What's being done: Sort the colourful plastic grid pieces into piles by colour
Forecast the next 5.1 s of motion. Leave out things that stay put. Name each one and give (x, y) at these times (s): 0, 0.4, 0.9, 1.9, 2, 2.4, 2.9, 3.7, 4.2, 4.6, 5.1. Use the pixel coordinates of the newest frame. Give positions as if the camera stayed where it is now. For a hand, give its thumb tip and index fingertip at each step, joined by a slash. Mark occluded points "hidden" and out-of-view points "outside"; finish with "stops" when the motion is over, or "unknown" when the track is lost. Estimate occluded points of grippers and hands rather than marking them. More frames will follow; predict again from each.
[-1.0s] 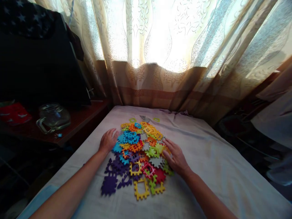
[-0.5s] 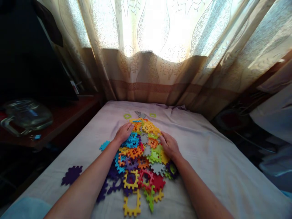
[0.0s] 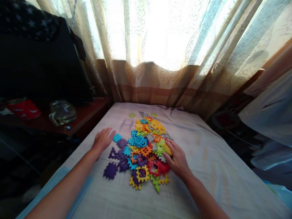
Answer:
heap of colourful plastic grid pieces: (142, 148) (142, 145) (144, 146) (146, 140) stops
purple square frame piece: (171, 157) (173, 160) (172, 158) (170, 155) (170, 155) (170, 155) (176, 154) (214, 163) stops
left hand: (115, 132)/(113, 130) (114, 141)/(110, 137) (127, 151)/(122, 139) (143, 177)/(146, 162) (143, 178)/(145, 163) (145, 169)/(146, 157) (134, 155)/(133, 147) (134, 155)/(132, 147) (134, 156)/(134, 150) (142, 163)/(141, 161) (138, 161)/(137, 160)
right hand: (161, 154)/(162, 143) (147, 172)/(147, 154) (166, 153)/(166, 145) (209, 178)/(200, 170) (213, 180)/(204, 171) (180, 166)/(177, 159) (177, 160)/(178, 155) (213, 168)/(215, 164) (210, 166)/(213, 165) (174, 160)/(172, 160) (148, 170)/(145, 162)

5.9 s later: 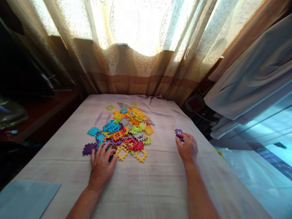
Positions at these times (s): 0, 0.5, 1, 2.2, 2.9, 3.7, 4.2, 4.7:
purple grid piece: (179, 133) (181, 142) (178, 144) (174, 146) stops
purple grid piece: hidden hidden (122, 142) (123, 144) (140, 141) (181, 145) stops
left hand: (115, 155)/(115, 153) (116, 155)/(116, 153) (117, 157)/(119, 155) (108, 152)/(110, 149) (108, 152)/(110, 148) (108, 152)/(110, 148) (110, 153)/(112, 150) (111, 153)/(112, 151)
right hand: (176, 137)/(177, 136) (182, 144)/(183, 141) (178, 148)/(178, 143) (125, 149)/(124, 143) (138, 144)/(141, 136) (181, 146)/(182, 142) (148, 141)/(146, 138) (119, 150)/(120, 152)

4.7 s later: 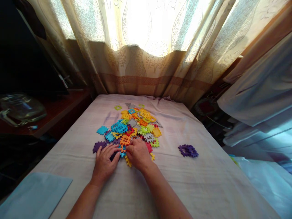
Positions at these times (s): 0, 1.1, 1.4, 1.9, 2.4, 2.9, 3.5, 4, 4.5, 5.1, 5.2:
orange square frame piece: (129, 145) (192, 133) stops
yellow square frame piece: (131, 157) (131, 157) (131, 157) (131, 157) (131, 157) (133, 163) (153, 156) (201, 148) (203, 150) (206, 153) (206, 153)
left hand: (119, 153)/(120, 151) (118, 153)/(118, 150) (118, 152)/(119, 150) (119, 152)/(120, 150) (118, 153)/(120, 149) (120, 168)/(125, 160) (121, 169)/(125, 160) (121, 169)/(125, 159) (121, 169)/(126, 160) stops
right hand: (127, 150)/(128, 152) (193, 136)/(192, 136) (185, 137)/(184, 137) (177, 158)/(177, 159) (172, 162)/(169, 158) (132, 168)/(136, 163) (152, 159)/(155, 153) (197, 147)/(201, 146) (194, 148)/(192, 145) (151, 163)/(153, 162) (152, 163)/(153, 162)

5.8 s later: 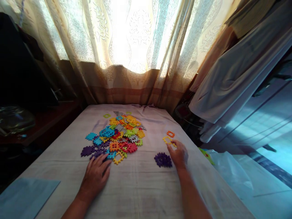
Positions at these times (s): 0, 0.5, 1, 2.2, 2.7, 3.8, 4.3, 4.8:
yellow arch frame piece: (168, 141) (176, 143) (176, 145) hidden hidden hidden hidden hidden
yellow square frame piece: (119, 158) (119, 158) (119, 158) (177, 142) (176, 145) stops
red square frame piece: hidden (125, 146) (125, 146) (125, 146) (125, 146) (128, 148) (160, 141) (160, 142)
left hand: (108, 167)/(111, 162) (108, 167)/(112, 161) (108, 167)/(112, 163) (108, 167)/(110, 164) (108, 167)/(110, 163) (108, 167)/(110, 164) (108, 166)/(109, 163) (100, 143)/(100, 141)
right hand: (168, 143)/(170, 143) (178, 146)/(180, 145) (155, 149)/(153, 147) (175, 144)/(176, 143) (176, 145)/(176, 145) (128, 150)/(128, 146) (159, 143)/(161, 141) (147, 142)/(147, 143)

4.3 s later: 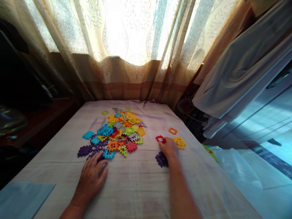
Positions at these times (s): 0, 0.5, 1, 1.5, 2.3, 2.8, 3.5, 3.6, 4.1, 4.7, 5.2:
red solid square piece: (131, 147) (131, 147) (130, 146) (159, 138) (162, 139) stops
grey lattice piece: (134, 137) (134, 137) (134, 137) (134, 137) (134, 137) (133, 140) (156, 131) stops
grey solid square piece: hidden hidden hidden hidden hidden hidden (138, 139) (138, 139) (138, 138) (156, 129) (154, 129)
left hand: (106, 168)/(107, 164) (96, 143)/(97, 141) stops
right hand: (160, 141)/(162, 139) (147, 140)/(147, 141) (131, 151)/(134, 148) (157, 141)/(161, 139) (137, 142)/(139, 138) (137, 143)/(137, 141) (157, 133)/(159, 132) (154, 133)/(155, 132) (136, 140)/(139, 138) (155, 130)/(157, 129) (133, 135)/(134, 133)

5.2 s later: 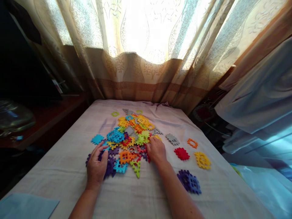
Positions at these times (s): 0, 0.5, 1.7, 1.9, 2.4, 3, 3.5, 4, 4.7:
heap of colourful plastic grid pieces: (129, 141) (126, 142) (122, 150) stops
lime green solid square piece: hidden hidden (143, 161) (143, 161) (141, 160) (151, 148) (164, 148) (166, 146) (166, 146)
left hand: (106, 151)/(107, 148) (99, 151)/(100, 148) (100, 149)/(101, 146) stops
right hand: (148, 144)/(148, 141) (144, 122)/(147, 118) (140, 134)/(139, 133) (154, 140)/(150, 139) (143, 169)/(143, 159) (153, 155)/(155, 147) (166, 150)/(165, 145) (157, 151)/(156, 149) (152, 154)/(148, 151)

